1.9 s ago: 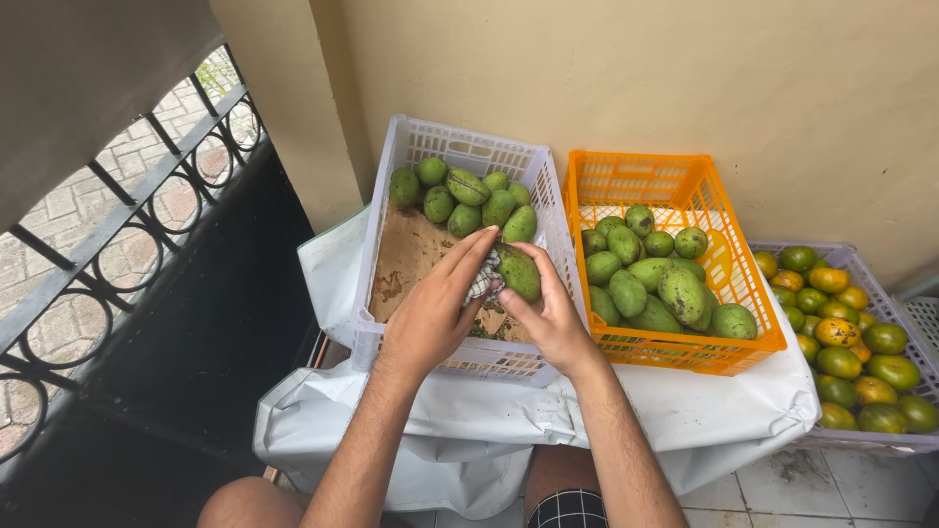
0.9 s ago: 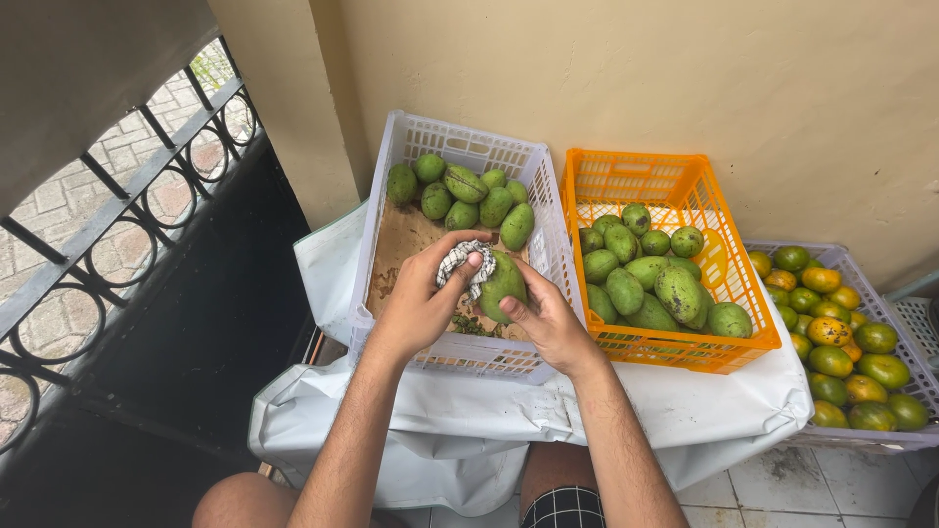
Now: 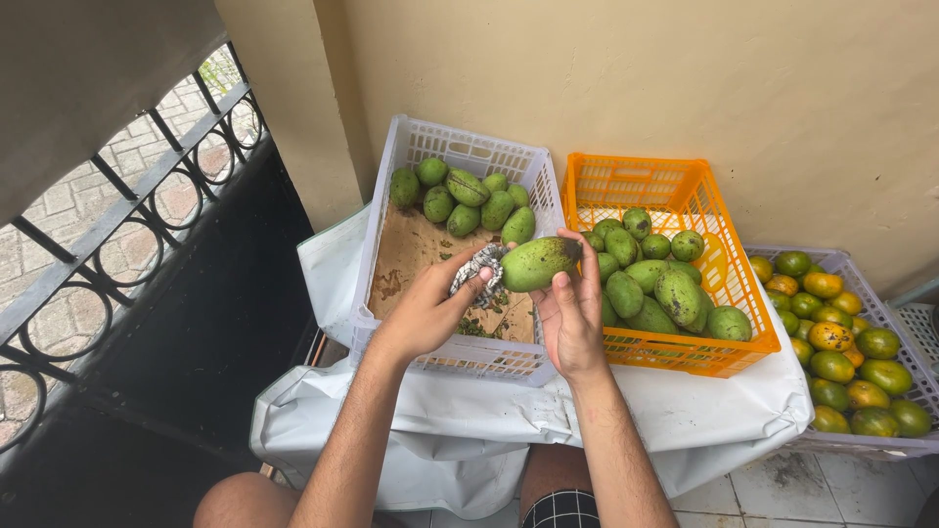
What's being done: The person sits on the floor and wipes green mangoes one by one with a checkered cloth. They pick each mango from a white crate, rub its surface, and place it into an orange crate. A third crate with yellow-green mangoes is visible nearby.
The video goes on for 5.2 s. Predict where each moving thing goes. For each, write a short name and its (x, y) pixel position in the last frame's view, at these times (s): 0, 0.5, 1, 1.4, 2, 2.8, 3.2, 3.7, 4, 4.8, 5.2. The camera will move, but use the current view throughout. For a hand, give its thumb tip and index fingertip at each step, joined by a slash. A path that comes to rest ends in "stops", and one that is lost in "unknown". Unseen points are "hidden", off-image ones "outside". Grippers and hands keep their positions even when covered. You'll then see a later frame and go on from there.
checkered cloth: (480, 271) (480, 277) (491, 293) (471, 276) (485, 280) (460, 250) (460, 267) (456, 266) (457, 266) (459, 264) (465, 268)
green mango with a dark patch: (538, 263) (519, 261) (524, 272) (508, 277) (581, 260) (642, 256) stops
green mango: (518, 226) (518, 226) (518, 226) (518, 226) (518, 226) (518, 226) (518, 226) (517, 230) (517, 245) (500, 278) (505, 277)
left hand: (495, 264)/(504, 240) (494, 274)/(499, 236) (478, 314)/(500, 242) (480, 265)/(495, 244) (482, 274)/(490, 265) (457, 246)/(446, 246) (456, 260)/(438, 266) (451, 261)/(434, 266) (453, 264)/(436, 269) (458, 258)/(441, 261) (459, 260)/(442, 263)
right hand: (558, 273)/(563, 227) (502, 294)/(537, 245) (516, 305)/(517, 244) (510, 300)/(522, 246) (576, 259)/(584, 219) (566, 240)/(564, 205) (529, 246)/(521, 199) (508, 252)/(512, 218) (504, 269)/(507, 218) (489, 300)/(506, 244) (487, 297)/(502, 251)

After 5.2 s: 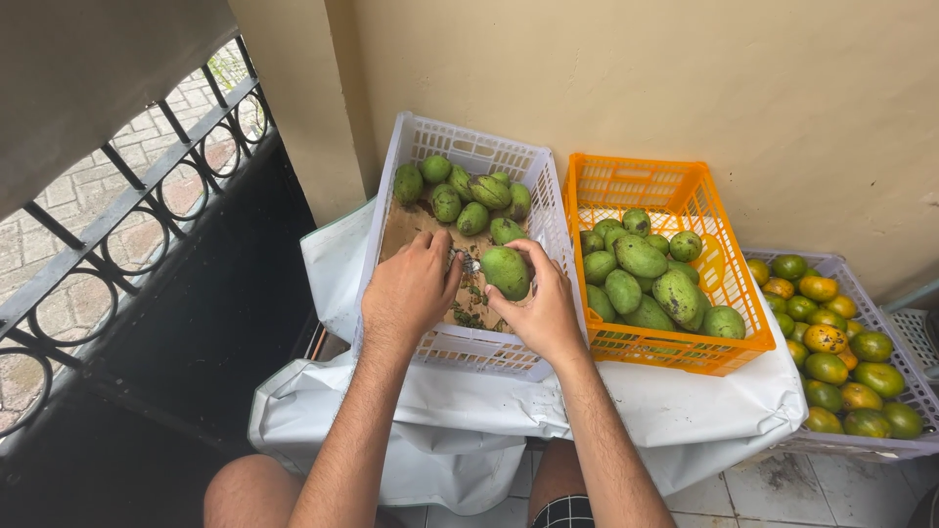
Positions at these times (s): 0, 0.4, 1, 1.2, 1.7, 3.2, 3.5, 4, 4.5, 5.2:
checkered cloth: (467, 264) (465, 263) (520, 255) (522, 258) (523, 263) (517, 258) (511, 251) stops
green mango: (506, 271) (504, 275) (524, 273) (523, 277) (525, 275) (527, 278) (536, 261) (526, 269) (532, 258) (536, 264)
left hand: (461, 256)/(444, 259) (460, 256)/(444, 257) (501, 270)/(519, 225) (505, 273)/(529, 237) (505, 276)/(525, 241) (501, 269)/(523, 226) (501, 267)/(521, 221) (499, 267)/(517, 217) (496, 262)/(510, 210) (499, 268)/(519, 223)
right hand: (488, 293)/(504, 248) (486, 296)/(505, 255) (507, 268)/(513, 227) (500, 287)/(512, 240) (500, 283)/(517, 238) (501, 291)/(533, 233) (520, 275)/(545, 237) (530, 274)/(535, 239) (519, 274)/(533, 233) (509, 277)/(534, 234)

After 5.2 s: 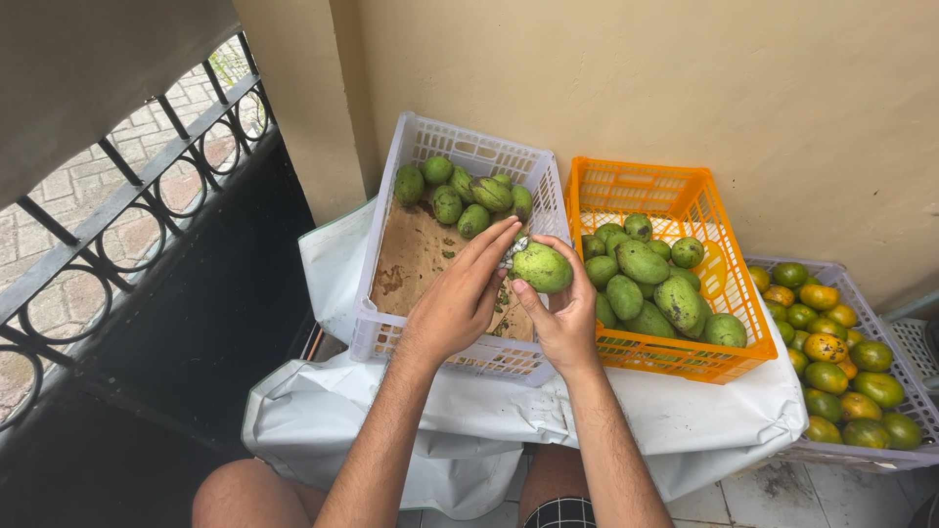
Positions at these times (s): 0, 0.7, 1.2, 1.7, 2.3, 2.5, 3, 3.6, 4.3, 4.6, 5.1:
checkered cloth: (514, 251) (529, 262) (528, 267) (522, 266) (526, 263) (525, 259) (514, 250) (526, 264) (515, 256) stops
green mango: (541, 267) (553, 267) (537, 262) (533, 266) (523, 268) (528, 269) (527, 261) (522, 266) (530, 264) (539, 266) (530, 265)
right hand: (513, 280)/(538, 237) (546, 263)/(574, 248) (514, 283)/(553, 256) (506, 286)/(541, 243) (525, 274)/(539, 239) (526, 268)/(528, 232) (509, 278)/(536, 236) (527, 272)/(541, 238) (504, 285)/(531, 234) (520, 279)/(535, 236) (516, 283)/(528, 237)

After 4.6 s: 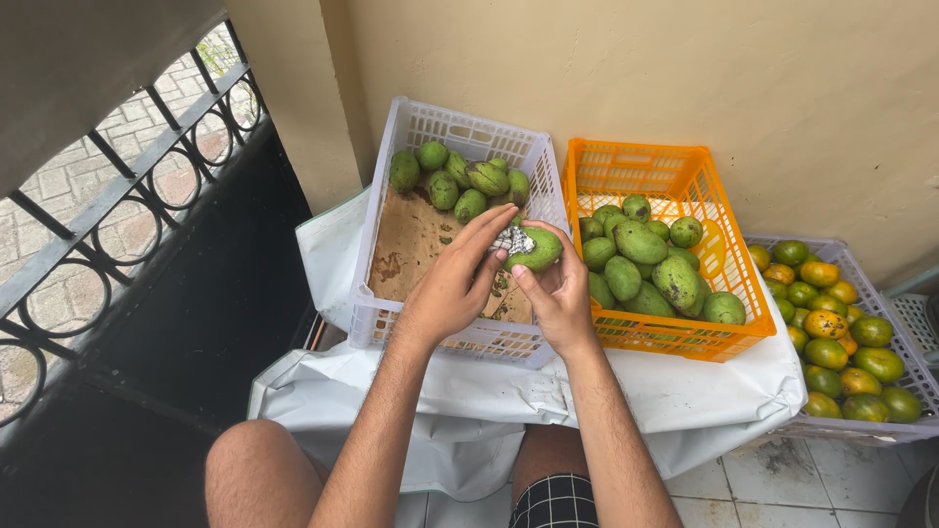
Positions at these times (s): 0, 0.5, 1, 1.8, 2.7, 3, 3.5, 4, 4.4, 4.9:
checkered cloth: (512, 241) (511, 240) (508, 237) (508, 234) (504, 229) (510, 232) (500, 245) (506, 269) (508, 263) (499, 253)
green mango: (534, 249) (525, 249) (519, 251) (513, 259) (511, 258) (523, 254) (529, 240) (519, 242) (538, 244) (537, 249)
left hand: (502, 251)/(520, 208) (500, 249)/(514, 201) (496, 244)/(508, 197) (493, 240)/(507, 195) (493, 238)/(501, 193) (501, 244)/(502, 196) (509, 249)/(503, 218) (501, 287)/(494, 242) (511, 270)/(515, 223) (496, 247)/(510, 227)
right hand: (515, 262)/(530, 219) (512, 266)/(522, 220) (537, 247)/(516, 221) (516, 241)/(536, 220) (509, 255)/(517, 218) (522, 255)/(518, 220) (519, 255)/(539, 218) (530, 249)/(522, 217) (529, 254)/(539, 217) (560, 251)/(540, 220)

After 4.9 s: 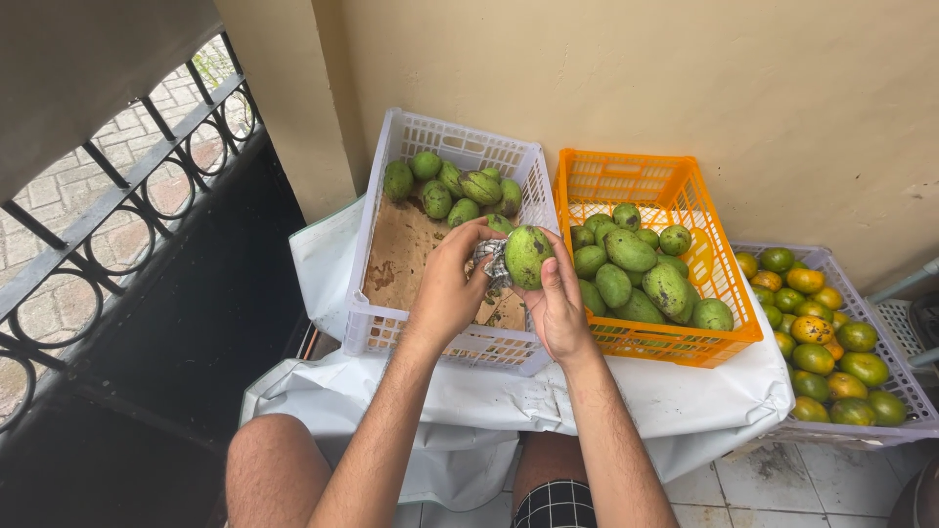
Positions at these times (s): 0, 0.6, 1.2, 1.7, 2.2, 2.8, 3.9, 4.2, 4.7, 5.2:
checkered cloth: (491, 261) (491, 281) (513, 254) (475, 252) (498, 246) (509, 250) (487, 257) (518, 243) (517, 249) (510, 261)
green mango: (528, 257) (512, 257) (465, 258) (464, 257) (470, 259) (464, 252) (461, 256) (471, 247) (472, 254) (470, 256)
left hand: (488, 255)/(502, 235) (524, 280)/(499, 234) (485, 281)/(461, 233) (472, 278)/(459, 245) (483, 283)/(461, 241) (483, 271)/(464, 225) (474, 266)/(467, 220) (466, 241)/(468, 218) (440, 227)/(471, 269) (441, 225)/(466, 276)
right hand: (551, 259)/(531, 228) (542, 259)/(518, 236) (517, 261)/(512, 250) (466, 271)/(450, 243) (499, 245)/(485, 229) (510, 246)/(495, 222) (490, 283)/(469, 232) (518, 257)/(523, 207) (515, 274)/(517, 214) (512, 281)/(507, 227)

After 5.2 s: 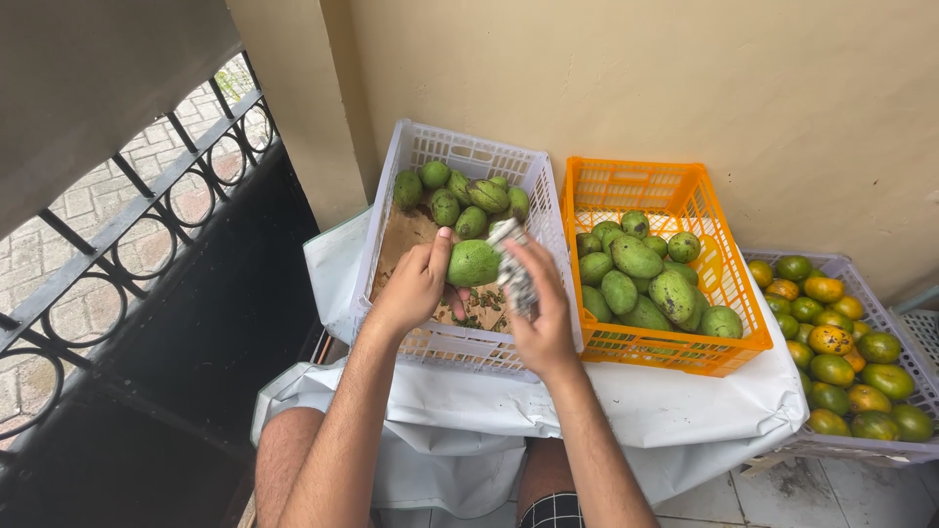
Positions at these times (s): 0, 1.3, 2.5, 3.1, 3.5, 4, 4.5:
checkered cloth: (514, 268) (519, 277) (547, 267) (721, 273) (567, 270) (527, 287) (533, 285)
green mango: (474, 263) (486, 266) (517, 271) (715, 271) (703, 269) stops
left hand: (447, 233)/(472, 283) (491, 257)/(481, 264) (495, 307)/(501, 255) (499, 316)/(481, 300) (497, 311)/(478, 301) (472, 265)/(465, 268) (469, 248)/(476, 218)
right hand: (516, 288)/(510, 235) (505, 270)/(510, 234) (515, 266)/(534, 238) (705, 277)/(715, 249) (552, 275)/(546, 245) (527, 294)/(520, 275) (530, 287)/(523, 270)

